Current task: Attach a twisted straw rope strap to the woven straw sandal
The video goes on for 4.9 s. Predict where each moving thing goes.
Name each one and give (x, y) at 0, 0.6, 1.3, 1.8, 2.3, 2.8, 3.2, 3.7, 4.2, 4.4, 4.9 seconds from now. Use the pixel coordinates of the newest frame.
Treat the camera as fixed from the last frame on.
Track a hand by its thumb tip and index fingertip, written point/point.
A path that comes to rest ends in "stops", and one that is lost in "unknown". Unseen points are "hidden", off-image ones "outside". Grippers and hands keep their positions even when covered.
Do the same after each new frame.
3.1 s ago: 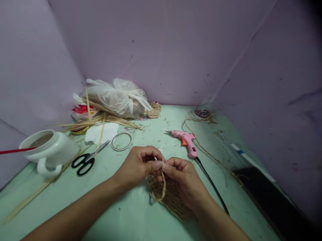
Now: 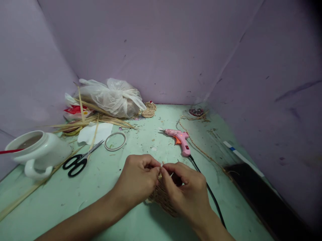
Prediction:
twisted straw rope strap: (158, 181) (156, 186) (159, 179) (160, 179) (159, 183) (159, 188) stops
right hand: (165, 170)/(160, 171) (165, 169)/(160, 173) (166, 169)/(162, 175) (167, 171)/(163, 177) (167, 173)/(163, 179) (167, 172)/(162, 177) (167, 172)/(163, 179) (167, 172)/(163, 177) (167, 170)/(163, 176) (166, 171)/(162, 177) (167, 172)/(164, 179)

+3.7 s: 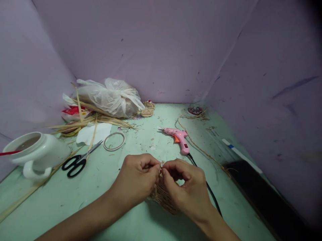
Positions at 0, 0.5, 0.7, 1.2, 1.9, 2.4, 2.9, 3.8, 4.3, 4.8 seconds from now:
twisted straw rope strap: (156, 186) (157, 185) (156, 187) (156, 187) (157, 188) (156, 187) (150, 188) (150, 180) (153, 185) (163, 177)
left hand: (160, 168)/(163, 173) (161, 168)/(163, 173) (160, 169)/(162, 174) (161, 170)/(162, 176) (159, 164)/(162, 169) (161, 165)/(160, 168) (156, 170)/(155, 171) (158, 161)/(155, 163) (164, 167)/(162, 170) (159, 185)/(163, 187)
right hand: (165, 170)/(161, 175) (165, 168)/(161, 174) (165, 170)/(161, 175) (165, 170)/(163, 177) (169, 166)/(169, 172) (166, 167)/(164, 171) (167, 175)/(163, 177) (166, 220)/(175, 225) (163, 170)/(159, 168) (171, 156)/(174, 157)

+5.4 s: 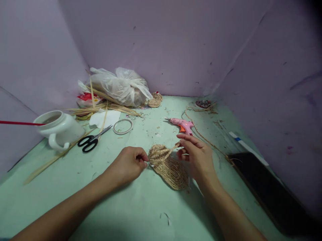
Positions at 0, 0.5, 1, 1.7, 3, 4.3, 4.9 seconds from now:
twisted straw rope strap: (164, 158) (167, 156) (157, 159) (159, 157) (162, 157) (165, 154) (163, 155)
left hand: (146, 164)/(148, 166) (153, 162)/(154, 163) (152, 162)/(153, 165) (151, 161)/(153, 166) (150, 156)/(148, 161) (159, 156)/(165, 154) (155, 156)/(163, 155)
right hand: (180, 140)/(178, 137) (184, 141)/(179, 146) (161, 161)/(161, 160) (168, 156)/(169, 161) (174, 157)/(173, 157) (171, 162)/(164, 160) (167, 163)/(167, 155)

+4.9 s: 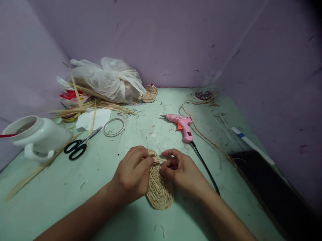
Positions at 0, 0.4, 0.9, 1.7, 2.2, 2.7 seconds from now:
woven straw sandal: (158, 180) (161, 175) (162, 163) (154, 179) (156, 180) (155, 170)
twisted straw rope strap: (156, 161) (156, 161) (164, 156) (156, 162) (155, 163) (157, 161)
left hand: (147, 164)/(156, 164) (142, 167)/(149, 167) (135, 158)/(134, 147) (160, 172)/(159, 165) (162, 176)/(161, 170) (156, 175)/(157, 172)
right hand: (162, 170)/(162, 159) (164, 166)/(166, 153) (169, 157)/(174, 146) (162, 169)/(169, 156) (165, 171)/(172, 161) (158, 164)/(163, 160)

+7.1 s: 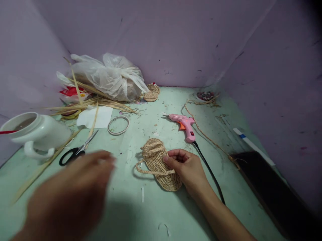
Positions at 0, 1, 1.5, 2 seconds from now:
twisted straw rope strap: (152, 173) (153, 152) (152, 150) (152, 148)

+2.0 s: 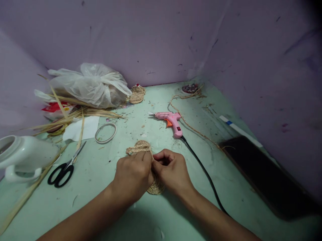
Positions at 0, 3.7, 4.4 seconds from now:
twisted straw rope strap: (140, 151) (140, 155) (137, 158)
black-handled scissors: (67, 167) (136, 186) (134, 183)
left hand: (145, 161)/(148, 164) (134, 203)/(144, 185) (125, 194)/(138, 177)
right hand: (152, 161)/(152, 161) (154, 152)/(156, 154) (153, 157)/(154, 156)

